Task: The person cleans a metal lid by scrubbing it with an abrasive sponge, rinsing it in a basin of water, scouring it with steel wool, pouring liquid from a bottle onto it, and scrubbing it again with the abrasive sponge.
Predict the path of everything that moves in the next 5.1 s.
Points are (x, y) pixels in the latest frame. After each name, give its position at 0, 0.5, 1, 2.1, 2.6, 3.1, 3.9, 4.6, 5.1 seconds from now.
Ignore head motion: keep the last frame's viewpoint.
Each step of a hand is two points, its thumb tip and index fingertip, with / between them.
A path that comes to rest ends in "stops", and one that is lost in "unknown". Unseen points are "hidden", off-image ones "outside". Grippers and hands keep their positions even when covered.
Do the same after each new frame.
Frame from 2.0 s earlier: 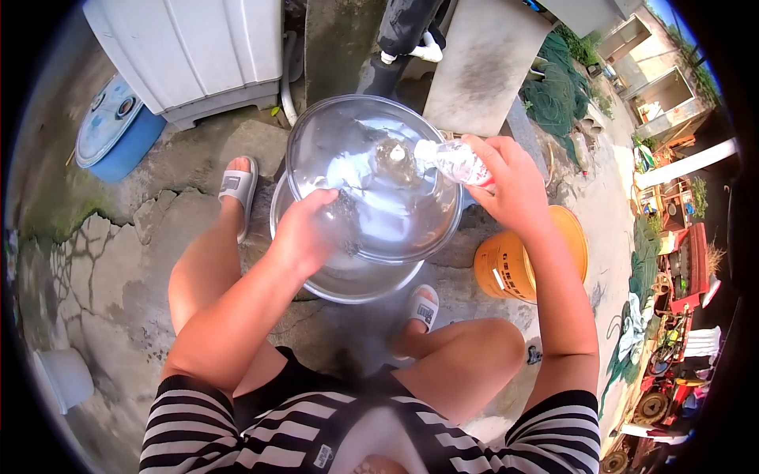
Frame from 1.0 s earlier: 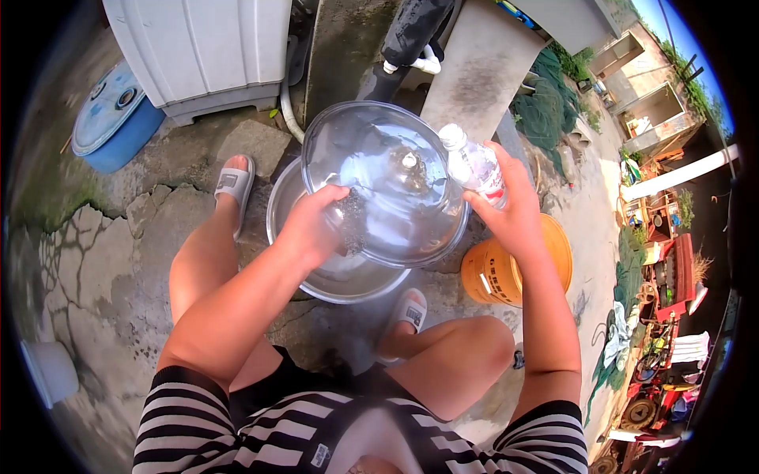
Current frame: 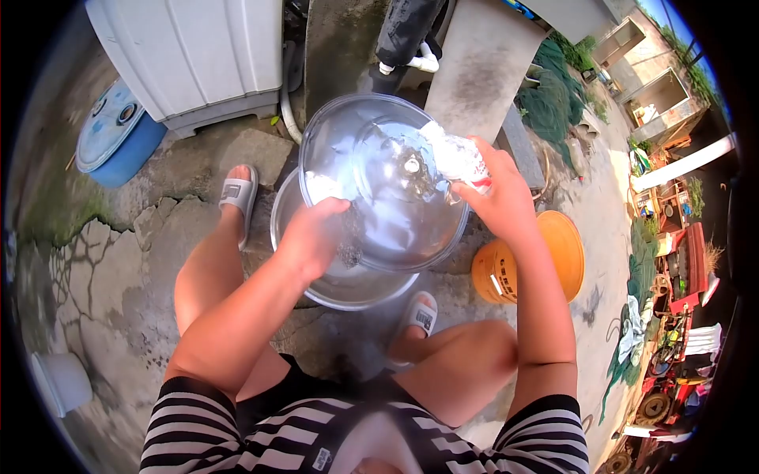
round metal lid: (384, 182) (381, 175) (348, 163) (373, 164) (410, 183) (421, 200) (418, 200) (407, 185) (407, 187)
clear plastic bottle with red label: (459, 158) (468, 172) (496, 166) (487, 149) stops
steel wool scrubber: (345, 236) (341, 222) (314, 207) (350, 206) hidden hidden hidden hidden hidden
left hand: (346, 199)/(355, 197) (338, 188)/(346, 191) (305, 182)/(314, 182) (329, 195)/(342, 195) (334, 185)/(361, 194) (373, 209)/(382, 202) (371, 211)/(381, 202) (362, 200)/(373, 190) (361, 203)/(374, 192)
right hand: (461, 187)/(476, 141) (472, 198)/(487, 156) (494, 164)/(511, 157) (345, 241)/(341, 207) (439, 188)/(437, 178) (438, 199)/(442, 197) (448, 203)/(453, 204) stops

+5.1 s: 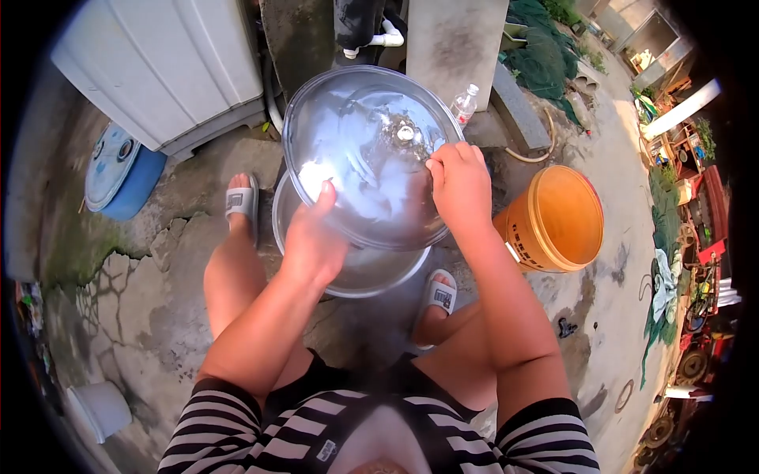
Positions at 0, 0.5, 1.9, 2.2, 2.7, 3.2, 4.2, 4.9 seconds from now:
round metal lid: (374, 158) (384, 166) (403, 212) (401, 212) (400, 207) (403, 221) (394, 162) (378, 150)
left hand: (327, 182)/(344, 170) (345, 185)/(359, 178) (357, 211)/(361, 204) (352, 211)/(357, 202) (354, 212)/(358, 213) (373, 208)/(378, 197) (311, 169)/(324, 160) (300, 169)/(310, 154)
right hand: (429, 165)/(434, 164) (409, 168)/(412, 164) (427, 152)/(427, 149) (418, 154)/(417, 150) (420, 144)/(420, 138) (407, 144)/(405, 139) (443, 154)/(445, 150) (443, 153)/(447, 149)

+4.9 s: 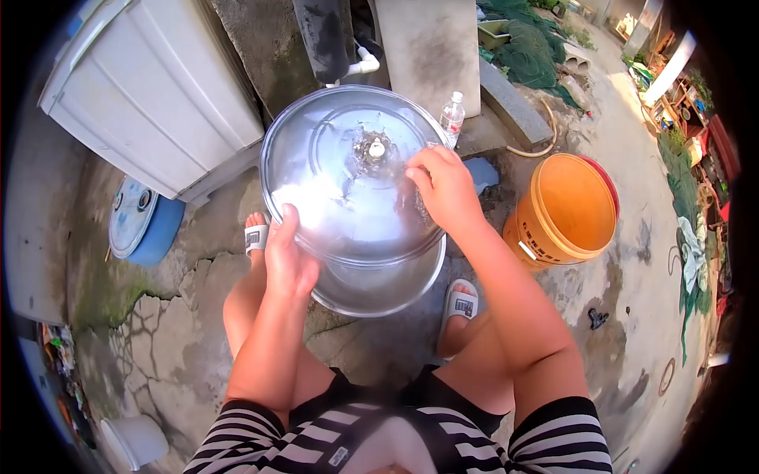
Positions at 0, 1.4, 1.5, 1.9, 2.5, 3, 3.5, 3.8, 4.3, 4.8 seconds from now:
round metal lid: (356, 175) (346, 160) (347, 164) (368, 178) (385, 196) (378, 203) (301, 194) (280, 195) (263, 207) (263, 206)
steel wool scrubber: (415, 199) hidden hidden hidden hidden (413, 197) (432, 183) (427, 196) (403, 143) (403, 143)
left hand: (288, 204)/(298, 189) (289, 199)/(303, 185) (295, 199)/(312, 185) (313, 201)/(333, 190) (341, 212)/(350, 208) (322, 207)/(337, 205) (254, 201)/(267, 192) (231, 209)/(243, 201) (213, 230)/(226, 221) (214, 224)/(225, 218)
right hand: (419, 167)/(423, 162) (374, 193)/(378, 187) (382, 189)/(385, 183) (380, 195)/(380, 188) (405, 164)/(410, 159) (406, 162)/(403, 161) (439, 158)/(427, 162) (429, 188)/(426, 186) (394, 192)/(395, 189) (364, 261)/(366, 258)

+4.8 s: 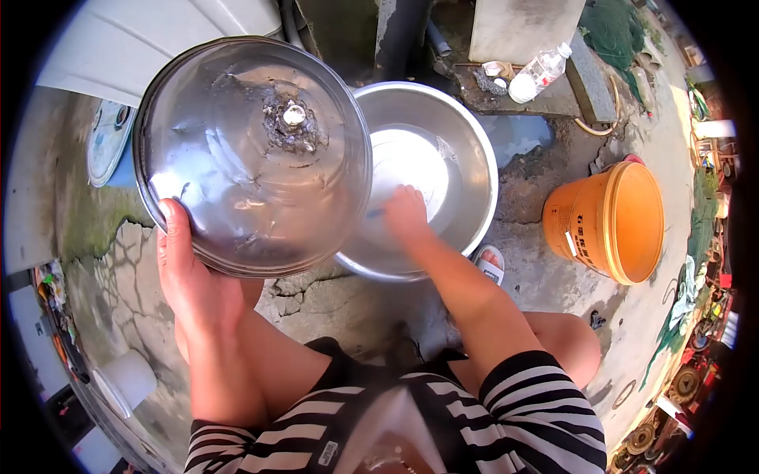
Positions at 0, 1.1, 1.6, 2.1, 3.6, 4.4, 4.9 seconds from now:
round metal lid: (253, 156) (442, 216) (360, 112) (362, 270) (446, 285) stops
rusty scraper with blue handle: (379, 212) hidden hidden (517, 182) (518, 227) (513, 240) (521, 225)
left hand: (161, 205)/(185, 180) (207, 280)/(266, 217) (259, 244)/(295, 178) (271, 274)/(282, 209) (384, 257)/(384, 197) (386, 260)/(383, 201) (376, 257)/(372, 200)
right hand: (387, 209)/(390, 205) (652, 205)/(627, 177) (567, 161)/(537, 143) (525, 253)/(548, 195) (498, 254)/(538, 233) (495, 268)/(539, 248) (505, 253)/(545, 233)

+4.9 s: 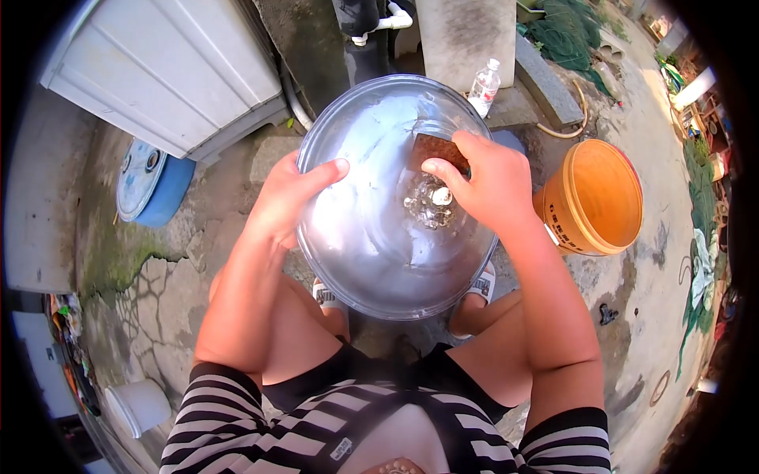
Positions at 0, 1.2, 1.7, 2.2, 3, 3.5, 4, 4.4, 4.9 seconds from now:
rusty scraper with blue handle: (441, 156) (436, 156) (432, 164) (429, 167) (441, 149) (433, 155) (434, 164) (436, 155) (431, 160)

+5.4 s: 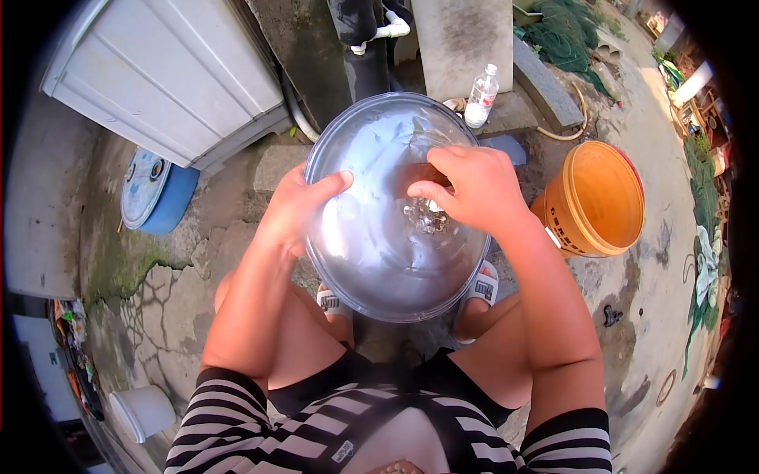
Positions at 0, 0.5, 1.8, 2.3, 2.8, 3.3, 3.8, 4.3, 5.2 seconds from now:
round metal lid: (398, 206) (398, 191) (396, 188) (388, 194) (379, 182) (387, 150) (399, 188) (405, 198) (405, 200)
rusty scraper with blue handle: (423, 177) (450, 142) (440, 145) (427, 175) (426, 157) (442, 148) (453, 138) (446, 149) (443, 152)
left hand: (348, 175)/(350, 167) (350, 174)/(348, 161) (352, 172)/(351, 161) (311, 149)/(334, 151) (295, 158)/(334, 147) (338, 176)/(342, 159) (326, 173)/(340, 160) (334, 176)/(346, 164) (334, 172)/(346, 162)
right hand: (418, 185)/(445, 170) (435, 151)/(467, 153) (427, 155)/(460, 156) (419, 195)/(432, 165) (412, 171)/(430, 165) (421, 150)/(435, 151) (447, 151)/(464, 133) (443, 153)/(455, 139) (439, 157)/(451, 140)

